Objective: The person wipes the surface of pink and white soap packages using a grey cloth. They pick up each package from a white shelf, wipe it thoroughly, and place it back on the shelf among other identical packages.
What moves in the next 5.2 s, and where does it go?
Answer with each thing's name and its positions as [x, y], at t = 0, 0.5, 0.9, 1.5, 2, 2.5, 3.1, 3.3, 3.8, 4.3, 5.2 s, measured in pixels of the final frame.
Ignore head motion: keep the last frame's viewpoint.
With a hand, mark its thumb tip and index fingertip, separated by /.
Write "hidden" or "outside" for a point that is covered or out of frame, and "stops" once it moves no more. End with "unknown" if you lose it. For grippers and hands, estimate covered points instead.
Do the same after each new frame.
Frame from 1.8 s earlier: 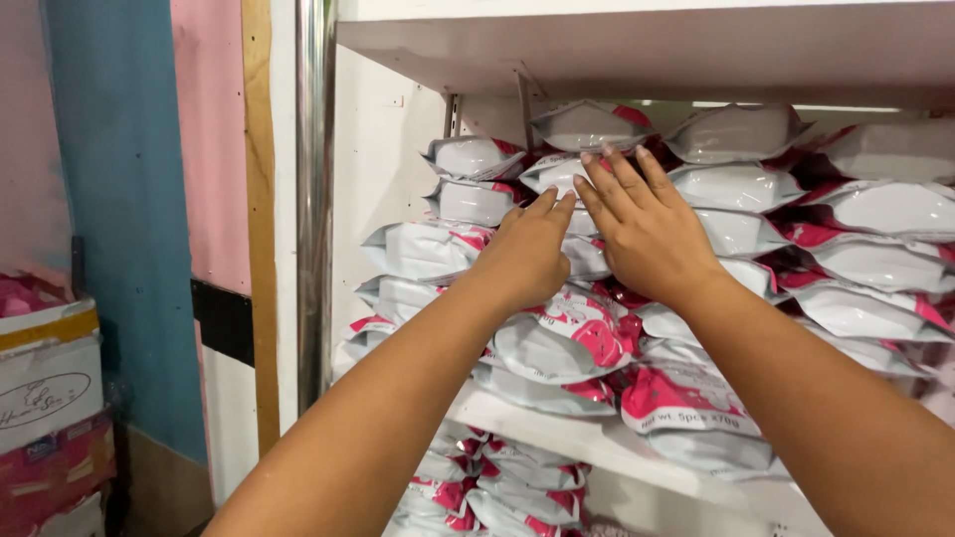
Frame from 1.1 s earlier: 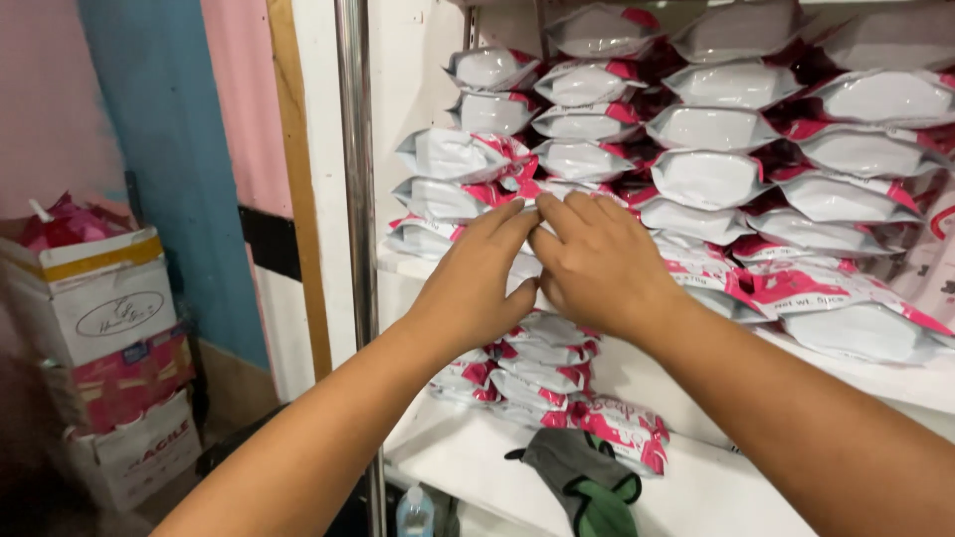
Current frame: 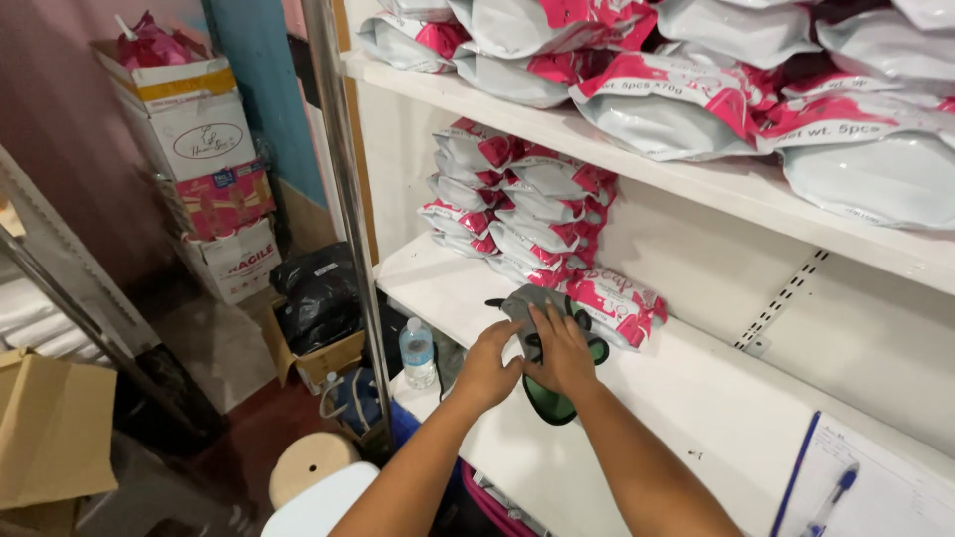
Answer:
grey and green cloth: [546, 346] [618, 389] [667, 369] [663, 399] [669, 384] [562, 353] [597, 392] [586, 395] [556, 354] [564, 353] [622, 420]
pink and white soap package: [615, 304] [615, 304] [631, 302] [626, 320] [576, 359] [574, 363] [572, 349] [572, 349] [569, 370] [575, 364] [552, 351]
left hand: [520, 361]/[519, 322] [551, 350]/[551, 320] [610, 311]/[595, 285] [612, 333]/[602, 325] [545, 367]/[499, 339] [549, 365]/[526, 368] [554, 371]/[526, 359] [556, 368]/[525, 359] [545, 371]/[517, 361] [550, 361]/[516, 357] [555, 358]/[526, 365]
right hand: [521, 364]/[530, 303] [626, 394]/[642, 358] [662, 368]/[692, 341] [655, 393]/[676, 367] [683, 371]/[700, 345] [542, 340]/[537, 313] [591, 413]/[587, 378] [579, 381]/[570, 351] [524, 338]/[519, 319] [548, 337]/[549, 313] [607, 415]/[609, 391]

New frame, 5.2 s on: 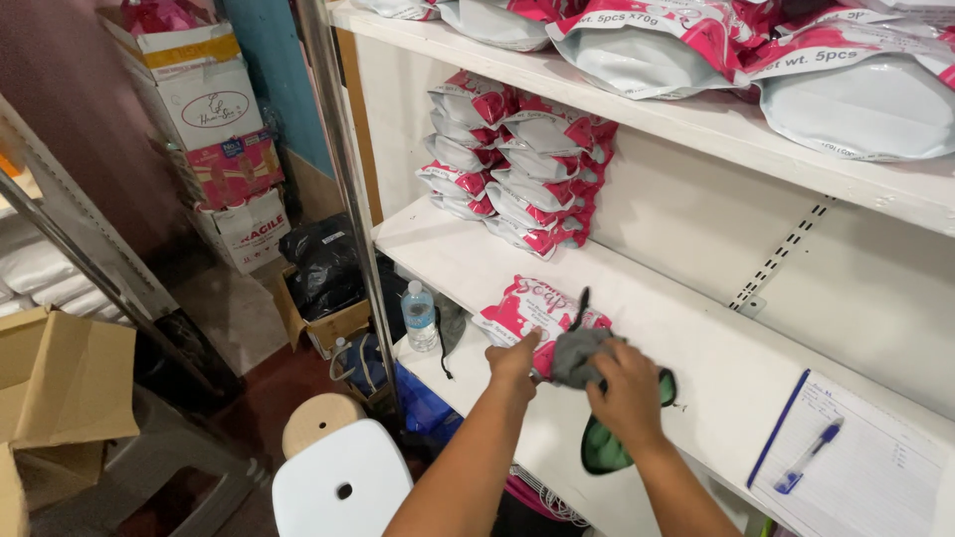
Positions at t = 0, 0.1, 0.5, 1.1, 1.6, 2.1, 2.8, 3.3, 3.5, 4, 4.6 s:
grey and green cloth: [601, 388] [619, 357] [658, 323] [658, 323] [658, 323] [588, 321] [565, 343] [641, 394] [630, 354] [536, 314] [621, 343]
pink and white soap package: [537, 322] [525, 329] [504, 319] [514, 312] [517, 327] [512, 327] [494, 325] [506, 318] [512, 320] [484, 324] [503, 300]
left hand: [540, 329]/[514, 338] [519, 333]/[507, 331] [473, 338]/[475, 314] [463, 310]/[460, 306] [480, 319]/[472, 318] [480, 320]/[471, 318] [479, 317]/[458, 313] [478, 311]/[466, 307] [481, 314]/[454, 314] [474, 318]/[455, 313] [473, 313]/[442, 292]
right hand: [591, 385]/[594, 361] [613, 344]/[620, 315] [582, 279]/[563, 289] [570, 296]/[576, 296] [593, 309]/[618, 287] [587, 301]/[599, 262] [556, 332]/[544, 298] [634, 384]/[600, 354] [615, 329]/[601, 299] [530, 301]/[524, 273] [603, 324]/[620, 284]

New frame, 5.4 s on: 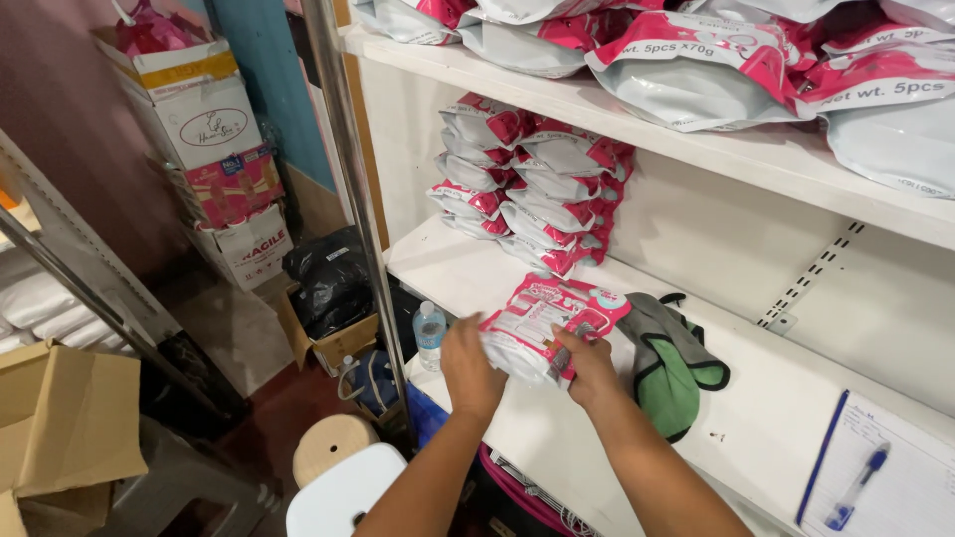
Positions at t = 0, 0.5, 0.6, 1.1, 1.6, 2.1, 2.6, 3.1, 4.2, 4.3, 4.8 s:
grey and green cloth: [668, 362] [668, 362] [669, 365] [667, 357] [517, 337] [574, 348] [590, 375] [613, 359] [584, 321] [603, 322] [672, 357]
pink and white soap package: [548, 327] [541, 323] [541, 323] [548, 326] [556, 317] [538, 353] [534, 352] [542, 354] [518, 355] [522, 352] [506, 349]
left hand: [496, 362]/[479, 315] [519, 348]/[501, 343] [519, 350]/[496, 348] [499, 335]/[509, 340] [514, 349]/[509, 348] [513, 338]/[494, 342] [542, 352]/[479, 318] [535, 348]/[475, 323] [519, 354]/[455, 332] [516, 358]/[455, 336] [465, 365]/[452, 350]
right hand: [552, 328]/[557, 320] [607, 307]/[627, 310] [618, 315]/[648, 283] [667, 328]/[669, 286] [496, 324]/[476, 298] [563, 322]/[561, 291] [578, 340]/[579, 311] [605, 343]/[587, 315] [563, 331]/[558, 294] [584, 332]/[579, 295] [601, 350]/[624, 296]

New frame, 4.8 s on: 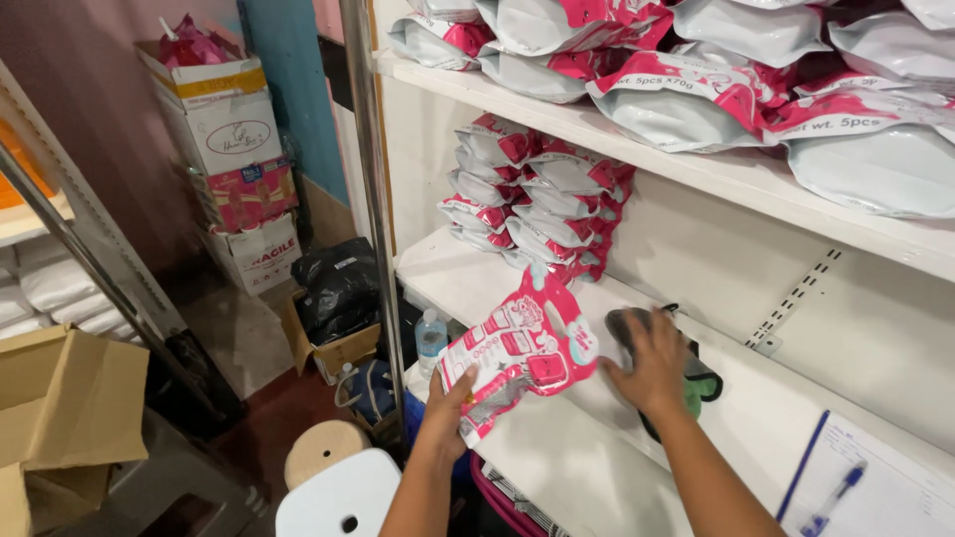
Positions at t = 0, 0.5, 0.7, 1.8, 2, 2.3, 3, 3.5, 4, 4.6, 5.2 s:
pink and white soap package: [515, 355] [523, 360] [510, 353] [437, 184] [413, 182] [400, 166] [388, 40] [377, 51] outside outside outside
left hand: [476, 367]/[462, 354] [503, 382]/[563, 415] [492, 372]/[563, 410] [410, 236]/[437, 238] [393, 227]/[420, 223] [367, 194]/[401, 185] [346, 89]/[386, 88] [350, 105]/[389, 88] [377, 77]/[408, 31] outside outside
right hand: [606, 361]/[630, 310] [563, 347]/[604, 277] [546, 378]/[561, 284] [437, 212]/[448, 111] [399, 205]/[412, 100] [403, 181]/[427, 84] [354, 20]/outside [381, 91]/outside outside outside outside

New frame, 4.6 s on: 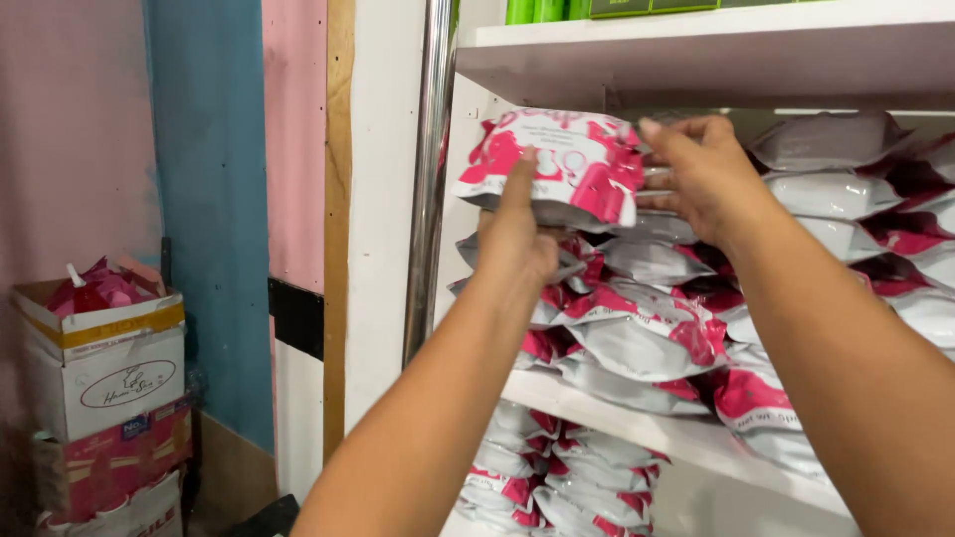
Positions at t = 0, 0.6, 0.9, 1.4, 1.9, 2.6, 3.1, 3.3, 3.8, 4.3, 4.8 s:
pink and white soap package: [552, 167] [519, 127] [532, 135] [562, 140] [558, 137] [562, 135] [554, 137] [556, 136] [566, 134] [560, 134] [563, 126]
left hand: [529, 154]/[523, 151] [489, 100]/[492, 146] [495, 102]/[486, 157] [540, 112]/[518, 163] [536, 122]/[499, 143] [536, 136]/[495, 124] [537, 128]/[493, 140] [527, 130]/[498, 134] [531, 138]/[529, 127] [540, 140]/[494, 129] [552, 178]/[508, 146]
right hand: [647, 125]/[672, 130] [604, 205]/[587, 180] [597, 207]/[592, 180] [601, 202]/[616, 152] [587, 216]/[590, 143] [605, 211]/[602, 141] [603, 209]/[579, 155] [601, 198]/[574, 155] [610, 204]/[579, 150] [610, 229]/[564, 169] [615, 268]/[570, 205]

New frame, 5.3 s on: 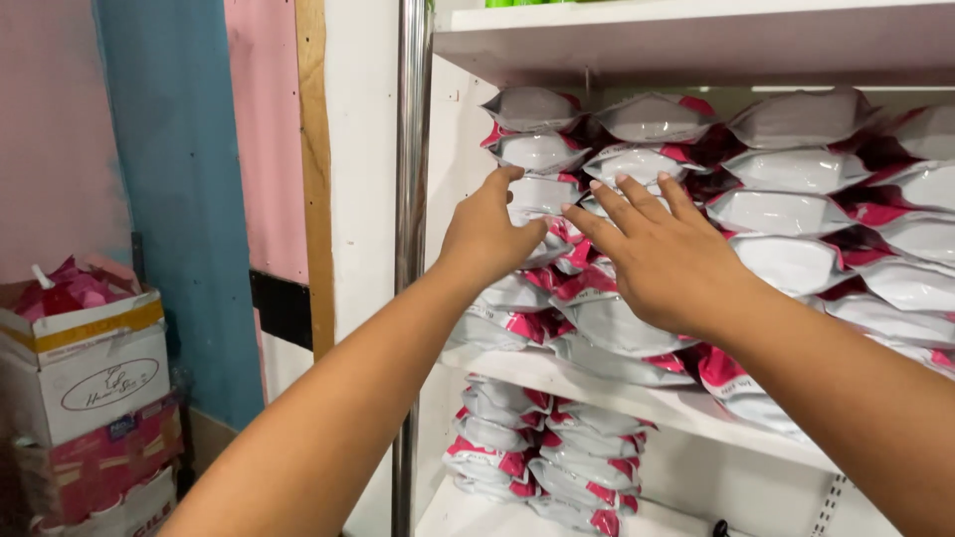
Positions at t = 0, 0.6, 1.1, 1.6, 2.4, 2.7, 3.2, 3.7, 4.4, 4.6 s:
pink and white soap package: [594, 419] [594, 419] [594, 419] [594, 419] [603, 411] [610, 424] [616, 488] outside outside outside
left hand: [545, 225]/[514, 171] [617, 452]/[614, 357] [600, 515]/[594, 500] [556, 431]/[535, 416] [586, 428]/[550, 395] [575, 434]/[560, 408] [596, 494]/[555, 470] outside outside outside
right hand: [625, 264]/[576, 204] [657, 505]/[613, 396] [658, 529]/[640, 489] [638, 468]/[647, 423] [619, 446]/[646, 411] [632, 462]/[655, 429] [660, 507]/[682, 503] outside outside outside

